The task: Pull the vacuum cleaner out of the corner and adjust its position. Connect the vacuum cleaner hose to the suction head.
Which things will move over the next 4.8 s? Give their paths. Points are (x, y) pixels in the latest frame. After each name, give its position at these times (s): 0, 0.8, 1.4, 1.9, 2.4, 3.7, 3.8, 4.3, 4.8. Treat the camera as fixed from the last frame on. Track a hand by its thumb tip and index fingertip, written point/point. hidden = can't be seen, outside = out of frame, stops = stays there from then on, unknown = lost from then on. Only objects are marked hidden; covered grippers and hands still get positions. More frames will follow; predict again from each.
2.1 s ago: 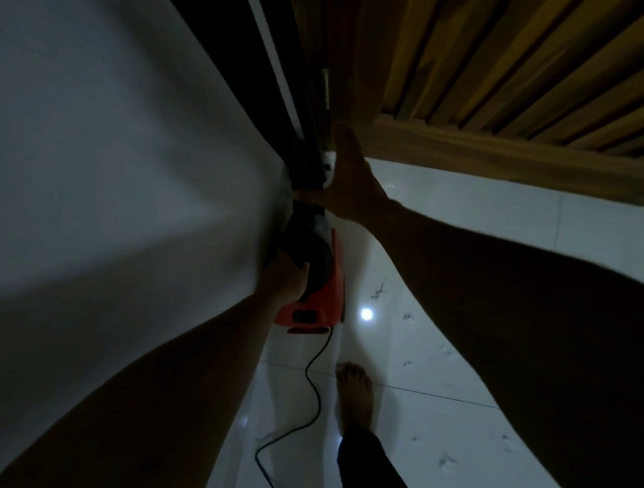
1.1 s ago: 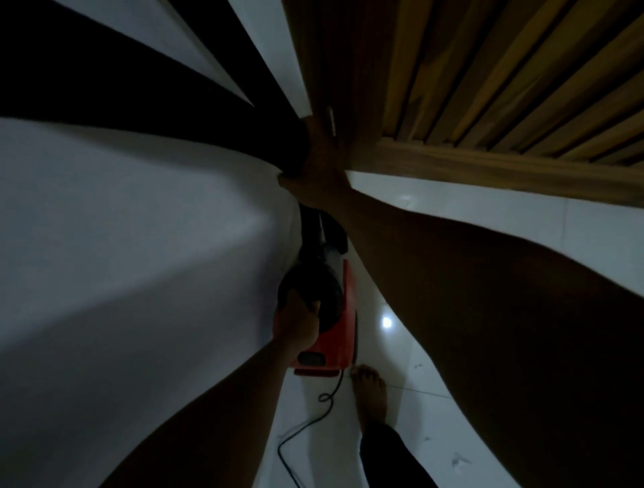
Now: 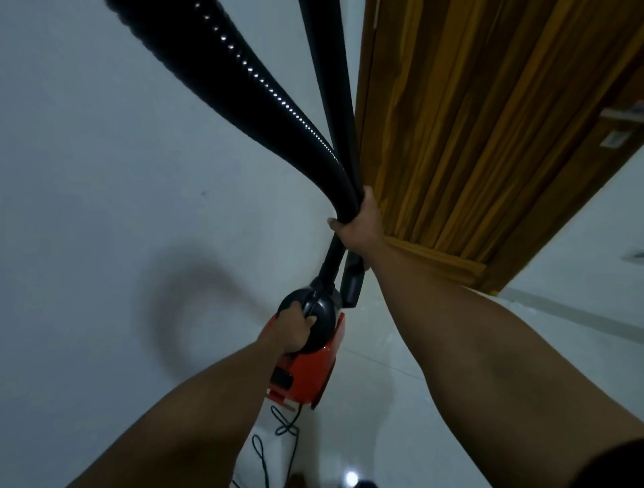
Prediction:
red and black vacuum cleaner canister: (306, 344) outside outside outside outside outside stops
black vacuum hose and wand with floor head: (349, 201) outside outside outside outside outside outside outside outside
left hand: (312, 315)/(302, 310) outside outside outside outside outside outside outside outside
right hand: (329, 221)/(349, 194) outside outside outside outside outside outside outside outside

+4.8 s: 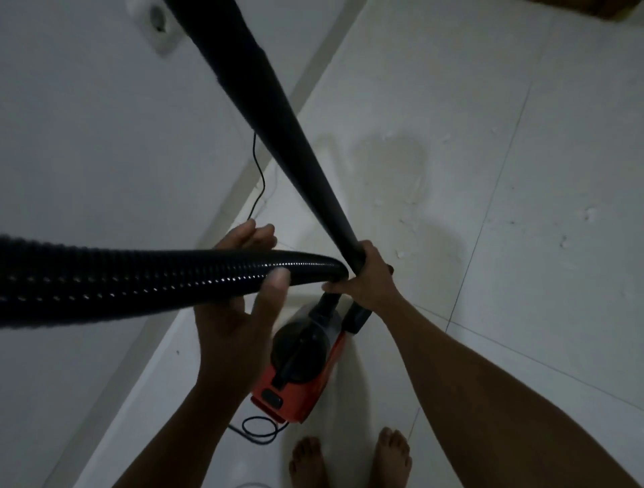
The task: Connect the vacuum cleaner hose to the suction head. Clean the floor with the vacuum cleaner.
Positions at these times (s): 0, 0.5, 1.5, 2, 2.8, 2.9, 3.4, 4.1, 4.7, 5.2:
black vacuum hose and wand with floor head: (347, 252) (448, 93) hidden hidden outside outside (429, 440) (502, 167) (508, 37) outside
right hand: (326, 289)/(350, 256) (410, 222)/(397, 188) outside outside outside outside (383, 476)/(382, 450) (469, 252)/(452, 254) (481, 133)/(468, 136) (431, 11)/(427, 26)

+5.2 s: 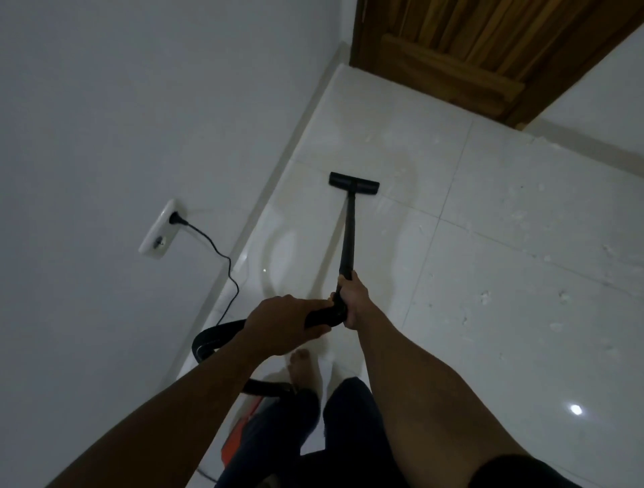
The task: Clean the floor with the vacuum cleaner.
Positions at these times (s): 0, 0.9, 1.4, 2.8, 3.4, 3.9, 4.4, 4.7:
black vacuum hose and wand with floor head: (347, 252) (378, 107) (381, 89) (344, 268) outside outside outside outside
left hand: (329, 319)/(334, 296) (361, 153)/(356, 145) (366, 131)/(360, 126) (304, 373)/(312, 337) outside outside outside outside
right hand: (340, 279)/(341, 271) (368, 142)/(372, 142) (375, 121)/(374, 120) (327, 295)/(337, 283) outside outside outside outside

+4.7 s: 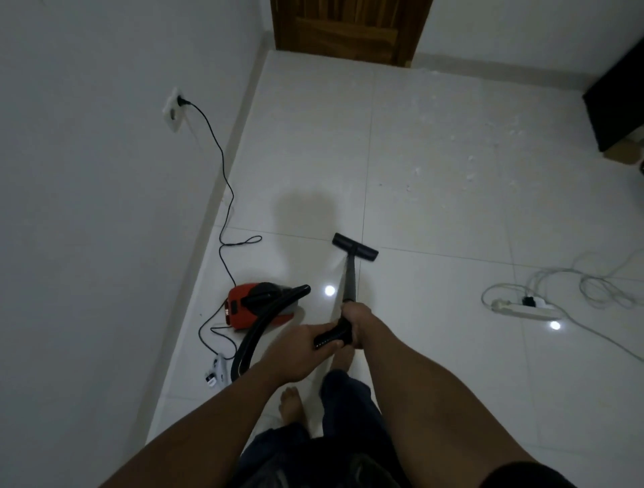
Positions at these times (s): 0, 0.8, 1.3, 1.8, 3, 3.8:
black vacuum hose and wand with floor head: (349, 287) (377, 216) (357, 165) (338, 102) (325, 23) (330, 43)
left hand: (340, 339)/(344, 327) (391, 259)/(389, 261) (369, 199)/(361, 199) (344, 118)/(343, 126) (325, 33)/(323, 33) (324, 69)/(325, 67)
right hand: (343, 310)/(339, 316) (375, 241)/(373, 243) (358, 188)/(356, 189) (338, 127)/(336, 128) (323, 46)/(326, 50) (326, 71)/(333, 73)

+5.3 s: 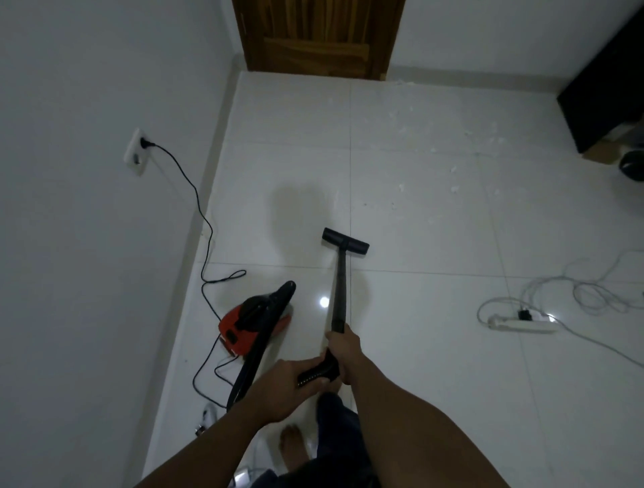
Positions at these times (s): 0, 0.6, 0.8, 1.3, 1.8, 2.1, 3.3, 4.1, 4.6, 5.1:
black vacuum hose and wand with floor head: (339, 304) (346, 361) (356, 337) (398, 247) (390, 191) (367, 146) (338, 47) (341, 45) (355, 100) (389, 179)
left hand: (325, 378)/(332, 354) (337, 447)/(339, 419) (351, 417)/(354, 394) (409, 296)/(407, 291) (401, 224)/(392, 216) (379, 167)/(377, 170) (341, 57)/(336, 60) (340, 64)/(339, 63) (352, 127)/(354, 120) (394, 222)/(394, 214)
right hand: (327, 336)/(331, 327) (339, 398)/(338, 386) (340, 359)/(349, 353) (392, 274)/(392, 273) (387, 215)/(386, 217) (366, 172)/(365, 174) (334, 70)/(337, 75) (335, 71)/(338, 74) (347, 133)/(353, 131) (381, 211)/(383, 205)

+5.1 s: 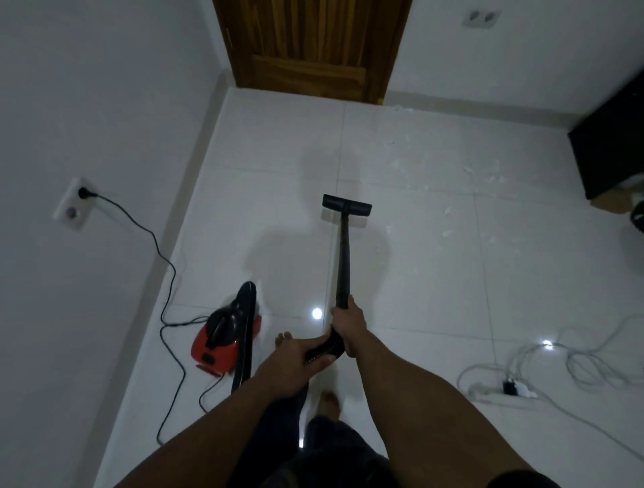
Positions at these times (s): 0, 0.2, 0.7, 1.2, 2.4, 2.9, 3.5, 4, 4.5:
black vacuum hose and wand with floor head: (343, 279) (346, 327) (337, 459) outside (410, 308) (398, 238) (410, 182) (390, 163) (362, 111)
left hand: (333, 356)/(338, 337) (338, 424)/(341, 395) outside outside (425, 373)/(421, 372) (415, 278)/(413, 277) (427, 213)/(421, 215) (404, 190)/(398, 197) (359, 125)/(358, 129)
right hand: (334, 311)/(341, 295) (334, 360)/(343, 340) outside/(329, 458) outside (406, 339)/(405, 331) (392, 270)/(392, 264) (403, 212)/(403, 208) (385, 192)/(382, 192) (354, 138)/(356, 140)

